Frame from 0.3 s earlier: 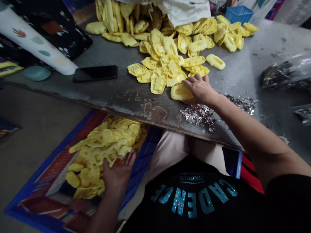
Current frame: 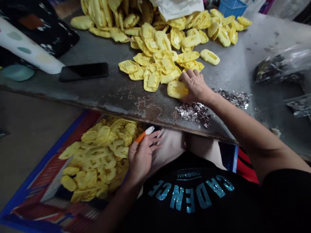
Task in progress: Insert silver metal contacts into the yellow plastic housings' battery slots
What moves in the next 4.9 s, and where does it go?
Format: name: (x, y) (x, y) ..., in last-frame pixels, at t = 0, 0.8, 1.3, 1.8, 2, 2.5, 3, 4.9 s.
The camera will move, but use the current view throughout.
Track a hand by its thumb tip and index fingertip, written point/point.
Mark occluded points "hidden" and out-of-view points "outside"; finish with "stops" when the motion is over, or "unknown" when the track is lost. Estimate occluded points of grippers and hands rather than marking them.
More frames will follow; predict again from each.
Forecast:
yellow plastic housing: (177, 89) (188, 117) (198, 145) (203, 145) (205, 143) (209, 144) (208, 148) (210, 148)
small silver metal contact: hidden hidden hidden hidden hidden (227, 127) (221, 135) hidden
right hand: (177, 95)/(178, 81) (231, 122)/(227, 120) (234, 127)/(230, 127) (238, 130)/(232, 129) (241, 128)/(237, 128) (230, 128)/(227, 127) (224, 139)/(224, 137) (212, 144)/(214, 138)

